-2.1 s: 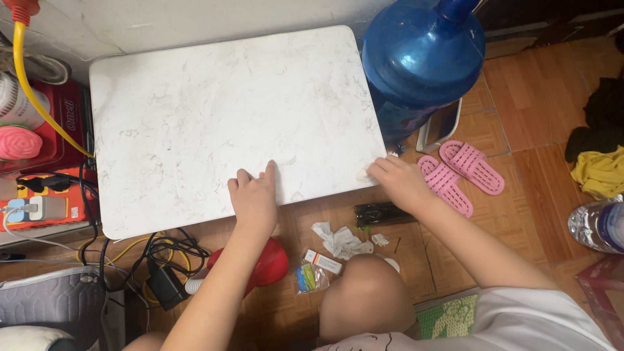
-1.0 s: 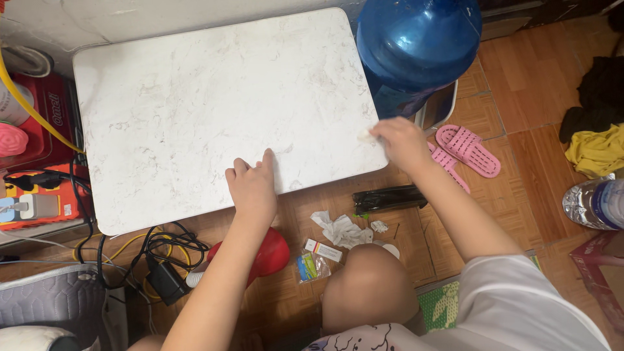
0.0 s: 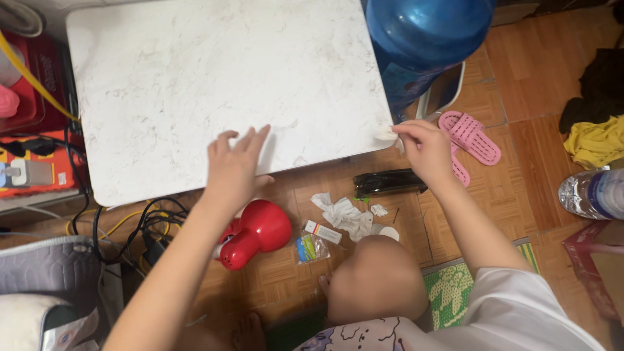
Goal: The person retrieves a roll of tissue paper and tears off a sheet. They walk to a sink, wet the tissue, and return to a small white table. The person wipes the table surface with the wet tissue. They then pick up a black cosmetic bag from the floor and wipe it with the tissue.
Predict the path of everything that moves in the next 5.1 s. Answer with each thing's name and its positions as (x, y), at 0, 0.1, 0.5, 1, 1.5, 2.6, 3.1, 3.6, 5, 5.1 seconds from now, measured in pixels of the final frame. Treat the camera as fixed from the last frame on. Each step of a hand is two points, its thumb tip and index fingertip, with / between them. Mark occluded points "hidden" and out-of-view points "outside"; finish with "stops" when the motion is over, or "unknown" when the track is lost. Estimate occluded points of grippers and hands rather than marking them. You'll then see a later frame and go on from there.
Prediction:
small crumpled tissue wad: (387, 136) (373, 140) (316, 154) (192, 183) (109, 199) (394, 154) (408, 185) (391, 197) hidden hidden
white tissue paper roll: (388, 234) (388, 234) (388, 234) (388, 234) (388, 234) (388, 234) (388, 234) (388, 234) (386, 213) (388, 215)
left hand: (264, 181)/(262, 125) (243, 185)/(233, 128) (171, 216)/(110, 173) (129, 226)/(77, 188) (97, 220)/(49, 181) (382, 196)/(370, 171) (396, 206)/(392, 196) (382, 201)/(372, 190) (380, 218)/(374, 207) (381, 218)/(375, 206)
right hand: (402, 136)/(396, 129) (393, 138)/(384, 133) (332, 158)/(322, 154) (215, 186)/(200, 182) (134, 207)/(129, 202) (400, 155)/(401, 136) (417, 183)/(417, 173) (395, 204)/(396, 192) (403, 230)/(402, 204) (401, 231)/(401, 206)

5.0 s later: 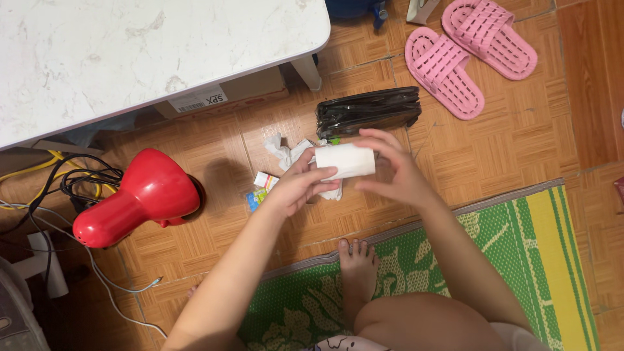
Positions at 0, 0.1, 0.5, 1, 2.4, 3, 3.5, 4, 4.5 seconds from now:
white tissue paper roll: (345, 161) (348, 163) (352, 158) (344, 158) (343, 184) (347, 186) (357, 181) (373, 192) (359, 186)
white tissue sheet: hidden hidden hidden hidden (370, 145) (371, 164) (385, 157) (468, 114) (424, 93)
left hand: (332, 169)/(333, 153) (335, 168)/(333, 152) (348, 182)/(339, 139) (345, 173)/(334, 137) (332, 163)/(332, 137) (351, 200)/(359, 169) (375, 195)/(358, 175) (369, 203)/(376, 185) (361, 168)/(356, 151)
right hand: (359, 184)/(358, 146) (356, 184)/(356, 149) (368, 166)/(366, 145) (367, 159)/(368, 159) (369, 164)/(382, 160) (389, 143)/(384, 136) (387, 145)/(387, 132) (476, 116)/(480, 100) (432, 103)/(430, 93)

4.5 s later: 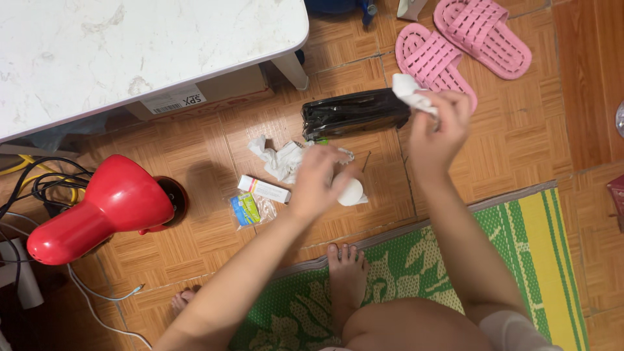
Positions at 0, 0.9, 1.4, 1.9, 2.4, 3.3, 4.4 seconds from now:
white tissue sheet: (413, 95) (394, 94) (336, 122) (437, 112) (409, 127) (390, 127) (367, 131)
black cosmetic bag: (355, 113) (351, 117) (366, 100) (362, 101) (363, 109) (359, 112) (359, 111)
left hand: (348, 173)/(343, 155) (319, 112)/(316, 112) (320, 115)/(321, 115) (308, 140)/(308, 131) (321, 142)/(316, 133) (320, 137)/(312, 139) (312, 137)/(316, 140)
right hand: (422, 105)/(420, 95) (396, 103)/(396, 103) (331, 137)/(327, 126) (450, 93)/(436, 82) (405, 101)/(409, 80) (371, 126)/(376, 108) (349, 142)/(349, 128)

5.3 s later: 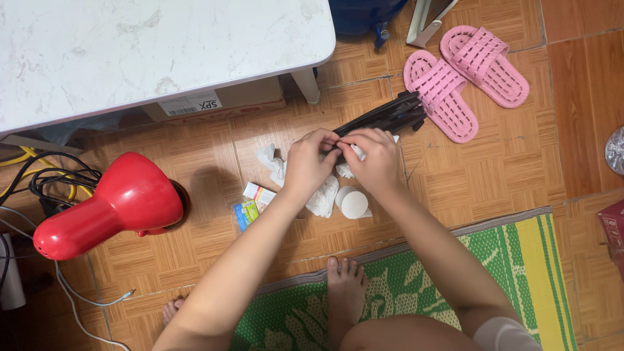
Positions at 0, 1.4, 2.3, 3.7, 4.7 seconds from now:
white tissue sheet: (357, 152) (453, 113) (443, 110) (363, 122) (444, 14)
left hand: (332, 149)/(333, 136) (331, 152)/(350, 123) (344, 146)/(334, 124) (345, 119)/(345, 117) (372, 33)/(379, 36)
right hand: (342, 144)/(345, 140) (440, 104)/(444, 105) (442, 120)/(463, 100) (377, 136)/(369, 122) (426, 81)/(411, 33)

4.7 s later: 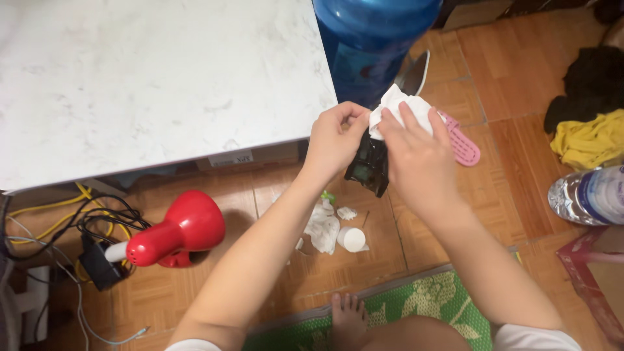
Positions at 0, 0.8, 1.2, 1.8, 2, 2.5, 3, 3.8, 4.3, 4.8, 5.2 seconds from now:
white tissue sheet: (400, 110) (341, 192) (369, 107) (359, 161) (341, 190) (350, 151) (365, 148) (354, 159) (347, 182) (377, 180) (374, 165)
black cosmetic bag: (370, 162) (359, 126) (345, 152) (363, 129) (360, 139) (344, 163) (336, 166) (378, 156) (355, 180) (350, 182) (346, 183)
left hand: (365, 116)/(368, 118) (339, 97)/(341, 100) (337, 105)/(337, 108) (341, 119)/(340, 120) (339, 128)/(339, 128) (329, 138)/(330, 137) (320, 144)/(324, 144) (335, 176)/(336, 155) (330, 194)/(333, 174) stops
right hand: (395, 141)/(385, 118) (348, 217)/(335, 194) (376, 145)/(359, 128) (361, 197)/(351, 172) (356, 207)/(343, 192) (357, 174)/(345, 167) (366, 171)/(362, 160) (358, 179)/(346, 169) (351, 195)/(339, 187) (368, 195)/(371, 185) (373, 179)/(370, 174)

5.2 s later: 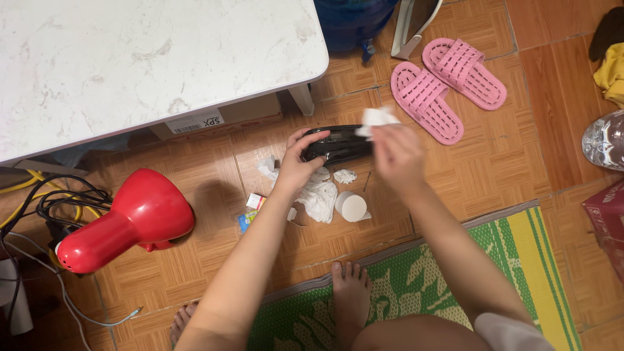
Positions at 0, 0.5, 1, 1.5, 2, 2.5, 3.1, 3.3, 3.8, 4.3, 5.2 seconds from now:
white tissue sheet: (376, 121) (347, 133) (403, 128) (412, 130) (390, 132) (418, 138) (408, 136) (414, 138) (411, 127) (412, 144) (427, 135)
black cosmetic bag: (343, 144) (354, 139) (353, 139) (353, 134) (350, 137) (355, 139) (362, 138) (363, 137) (363, 136) (366, 134) (369, 136)
left hand: (324, 162)/(325, 134) (324, 159)/(324, 132) (323, 158)/(325, 130) (359, 163)/(372, 135) (349, 164)/(376, 143) (348, 166)/(380, 145) (356, 166)/(390, 148) (357, 164)/(391, 147) (371, 158)/(407, 137) (366, 155)/(406, 151) (364, 156)/(409, 152)
right hand: (376, 139)/(371, 133) (350, 152)/(343, 139) (405, 139)/(401, 131) (411, 134)/(411, 124) (391, 143)/(389, 137) (428, 143)/(425, 139) (418, 145)/(413, 138) (424, 150)/(419, 144) (427, 135)/(417, 132) (414, 141)/(410, 139) (425, 139)/(432, 134)

